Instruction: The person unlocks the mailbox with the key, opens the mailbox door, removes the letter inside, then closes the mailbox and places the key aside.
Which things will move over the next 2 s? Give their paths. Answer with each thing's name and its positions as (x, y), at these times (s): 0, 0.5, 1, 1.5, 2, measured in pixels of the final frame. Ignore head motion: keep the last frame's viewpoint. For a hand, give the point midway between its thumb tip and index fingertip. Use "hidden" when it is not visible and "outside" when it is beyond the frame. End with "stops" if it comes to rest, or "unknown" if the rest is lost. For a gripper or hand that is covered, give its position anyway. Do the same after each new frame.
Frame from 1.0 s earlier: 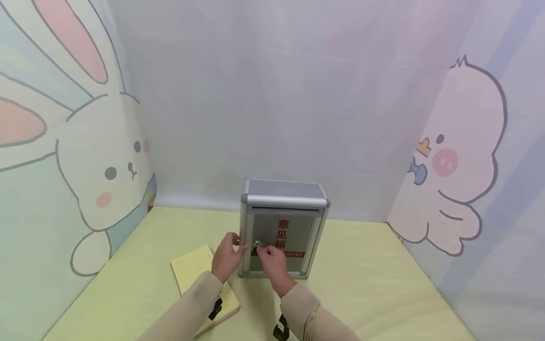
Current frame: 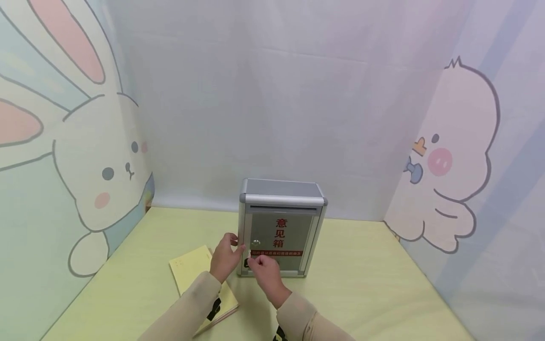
keys with black heads: (248, 261) (249, 266) (252, 275) (259, 285) (258, 290)
right hand: (248, 270) (250, 275) (255, 281) (262, 293) (261, 300)

